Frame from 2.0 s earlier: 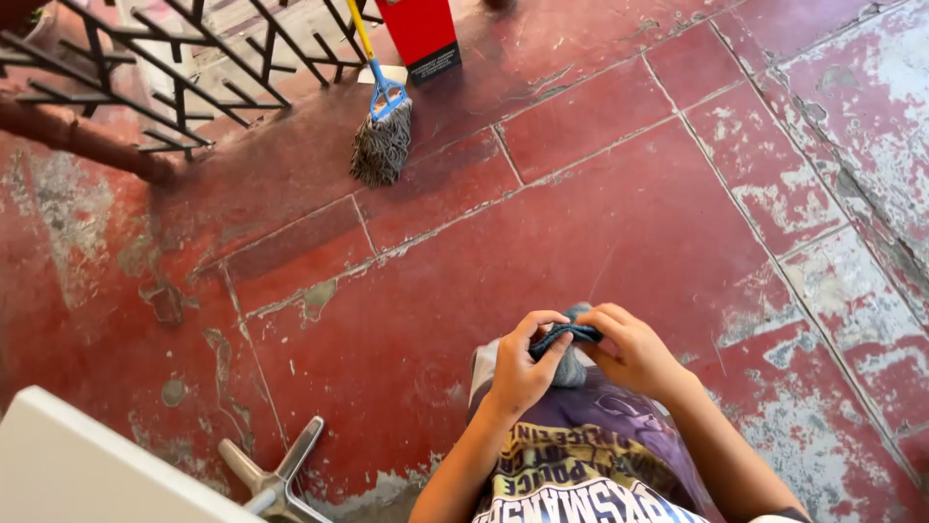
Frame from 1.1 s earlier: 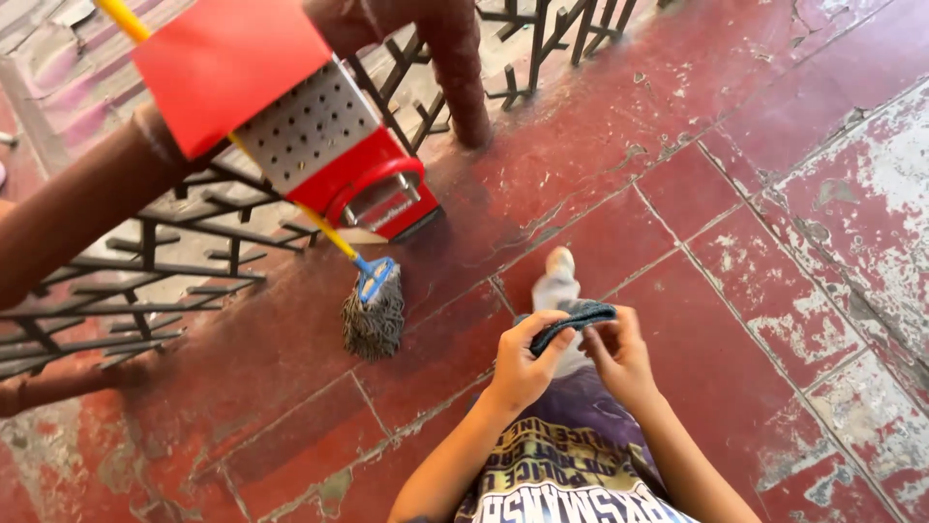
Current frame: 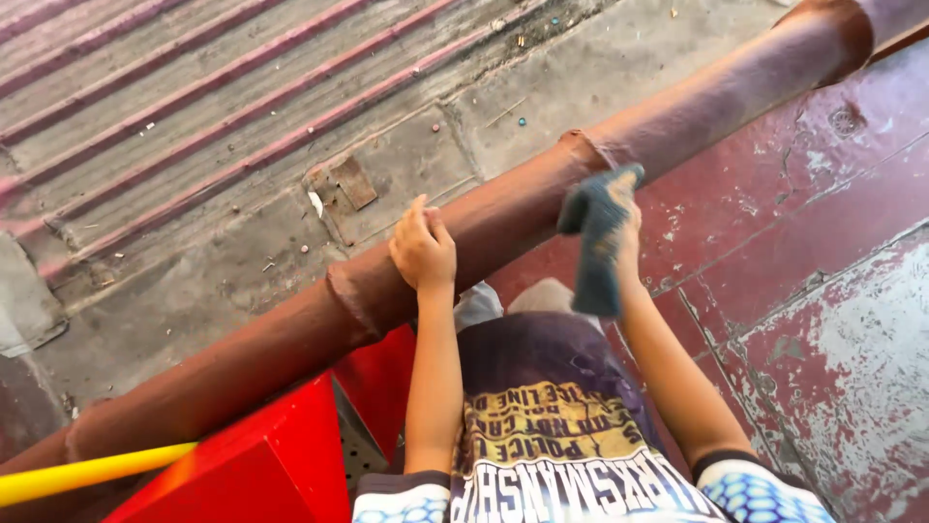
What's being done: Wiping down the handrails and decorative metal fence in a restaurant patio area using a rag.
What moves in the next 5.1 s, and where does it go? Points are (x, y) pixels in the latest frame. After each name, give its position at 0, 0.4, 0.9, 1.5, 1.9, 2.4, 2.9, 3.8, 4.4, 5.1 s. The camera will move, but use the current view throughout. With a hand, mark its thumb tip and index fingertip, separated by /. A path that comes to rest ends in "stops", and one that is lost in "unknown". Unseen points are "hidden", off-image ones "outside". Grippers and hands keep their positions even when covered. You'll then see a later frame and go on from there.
dark blue-grey rag: (595, 232) (496, 223) (475, 237) (476, 252) (598, 192) (484, 250) (497, 270) (507, 259) (512, 287) (502, 288)
left hand: (425, 215)/(419, 203) (427, 233)/(421, 217) (433, 248)/(430, 233) (435, 244)/(437, 232) (439, 235)/(440, 231) (459, 237)/(470, 231) (475, 257)/(474, 244) (479, 278)/(468, 253) (502, 316)/(468, 221) (478, 364)/(491, 345)
right hand: (586, 214)/(593, 204) (481, 255)/(477, 227) (461, 262)/(469, 252) (464, 284)/(469, 273) (601, 177)/(613, 173) (489, 262)/(496, 247) (556, 230)/(515, 240) (544, 280)/(551, 217) (546, 303)/(537, 268) (572, 310)/(555, 290)

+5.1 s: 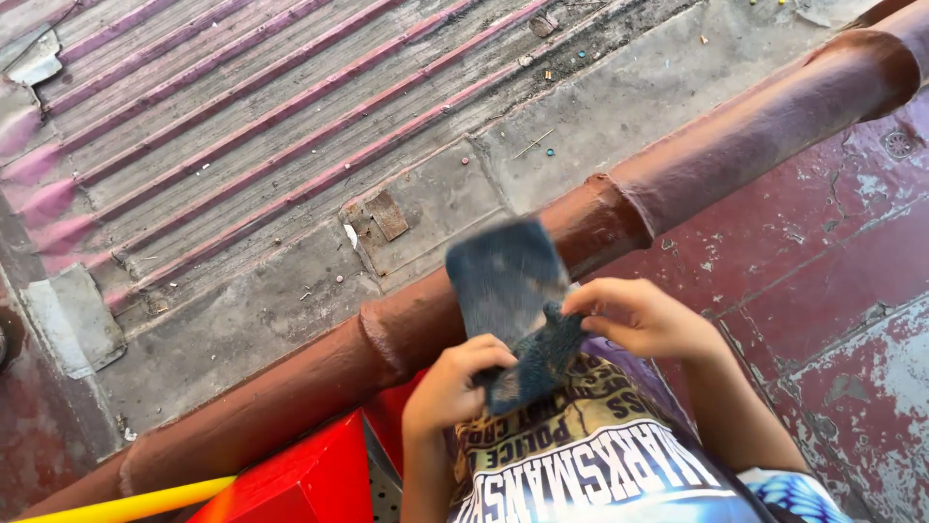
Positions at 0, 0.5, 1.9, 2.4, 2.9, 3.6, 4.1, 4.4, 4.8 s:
dark blue-grey rag: (515, 308) (525, 215) (365, 298) (389, 295) (691, 180) (686, 129) (604, 169) (735, 96) (573, 185)
left hand: (495, 383)/(507, 365) (489, 240)/(474, 215) (374, 333)/(360, 316) (404, 324)/(383, 308) (632, 225)/(625, 185) (528, 223)/(513, 198) (530, 223)/(514, 198) (533, 220)/(515, 198) (539, 219)/(508, 192)
right hand: (586, 329)/(568, 309) (493, 251)/(489, 225) (378, 336)/(363, 308) (410, 333)/(392, 315) (710, 189)/(705, 178) (687, 140)/(678, 130) (606, 195)/(609, 170) (708, 106)/(718, 99) (559, 213)/(564, 178)

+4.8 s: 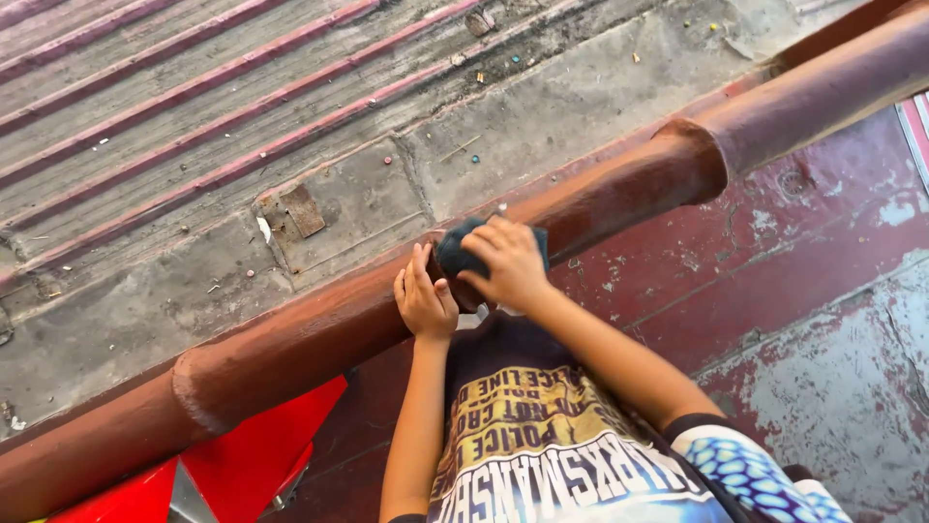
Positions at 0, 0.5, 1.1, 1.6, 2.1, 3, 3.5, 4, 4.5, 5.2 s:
dark blue-grey rag: (476, 247) (605, 172) (652, 162) (524, 262) (555, 283) (491, 333) (577, 289) (706, 182) (817, 79) (811, 69)
left hand: (442, 278)/(415, 246) (442, 277)/(422, 250) (444, 274)/(425, 251) (453, 272)/(438, 256) (455, 269)/(440, 255) (470, 277)/(449, 252) (537, 229)/(493, 210) (627, 163)/(577, 147) (622, 168)/(610, 158) (622, 169)/(602, 145)
right hand: (462, 273)/(465, 241) (597, 182)/(608, 163) (649, 152)/(667, 131) (538, 290)/(531, 270) (551, 278)/(574, 258) (501, 354)/(496, 329) (585, 302)/(590, 276) (710, 189)/(728, 171) (833, 71)/(850, 52) (828, 57)/(843, 47)

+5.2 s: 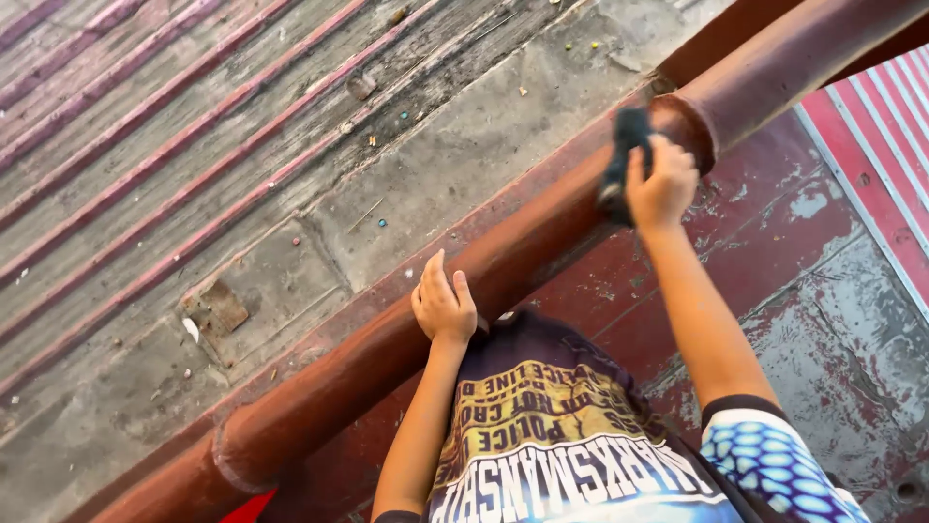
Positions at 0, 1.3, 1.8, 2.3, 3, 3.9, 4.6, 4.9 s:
dark blue-grey rag: (626, 160) (465, 254) (623, 181) (610, 227) (538, 255) (655, 179) (695, 169) (648, 220)
left hand: (457, 275)/(436, 252) (453, 272)/(419, 241) (467, 266)/(453, 248) (469, 268)/(458, 250) (472, 263)/(465, 251) (483, 266)/(484, 251) (552, 253)/(541, 233) (557, 241)/(534, 217)
right hand: (636, 149)/(650, 138) (462, 253)/(473, 241) (626, 183)/(642, 178) (612, 233)/(621, 222) (550, 275)/(556, 257) (650, 162)/(676, 162) (688, 157)/(720, 156) (644, 214)/(669, 210)

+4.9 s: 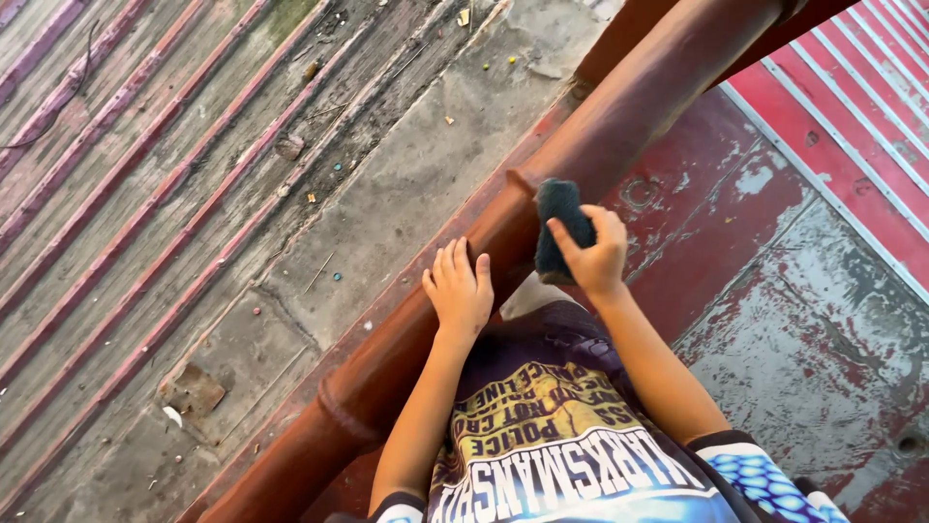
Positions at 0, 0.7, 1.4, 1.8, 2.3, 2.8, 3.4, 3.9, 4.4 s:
dark blue-grey rag: (559, 227) (533, 242) (634, 157) (530, 259) (568, 203) (669, 103) (656, 114) (558, 221) (546, 262)
left hand: (484, 260)/(461, 241) (514, 243)/(490, 214) (504, 266)/(486, 239) (504, 261)/(483, 239) (506, 262)/(485, 241) (507, 259)/(488, 240) (510, 256)/(486, 233) stops
right hand: (553, 222)/(576, 213) (525, 247)/(547, 229) (631, 143)/(656, 140) (527, 260)/(544, 240) (559, 218)/(577, 215) (666, 82)/(690, 85) (639, 102)/(662, 80) (550, 214)/(548, 186) (552, 273)/(553, 244)

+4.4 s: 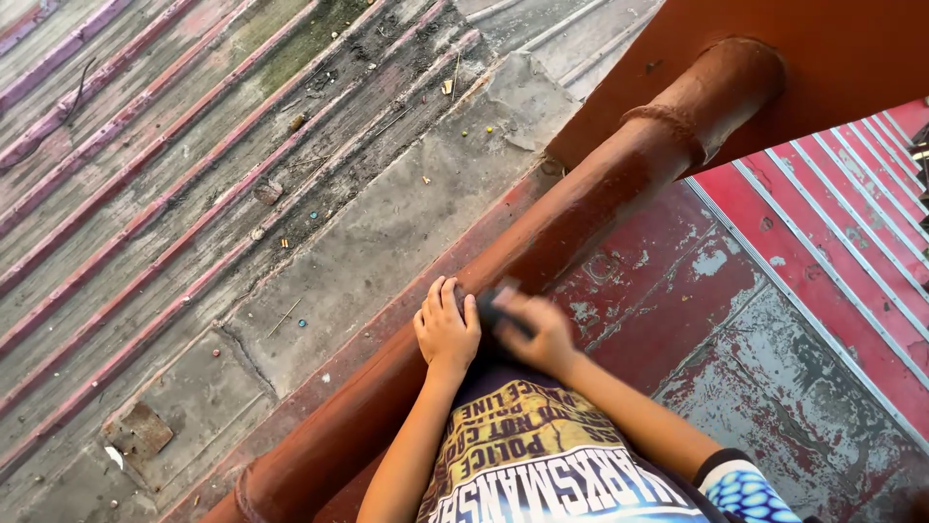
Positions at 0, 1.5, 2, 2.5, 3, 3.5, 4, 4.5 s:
dark blue-grey rag: (498, 311) (620, 183) (656, 162) (517, 279) (485, 290) (441, 341) (445, 371) (491, 329)
left hand: (469, 299)/(450, 280) (488, 287)/(470, 271) (498, 280)/(482, 265) (494, 283)/(480, 270) (428, 348)/(416, 348) (441, 340)/(428, 337) (410, 368)/(402, 364) (407, 368)/(401, 362)
right hand: (503, 321)/(504, 294) (617, 187)/(627, 166) (653, 147)/(664, 125) (509, 281)/(508, 258) (482, 293)/(480, 269) (444, 349)/(431, 332) (451, 377)/(435, 366) (502, 335)/(487, 315)

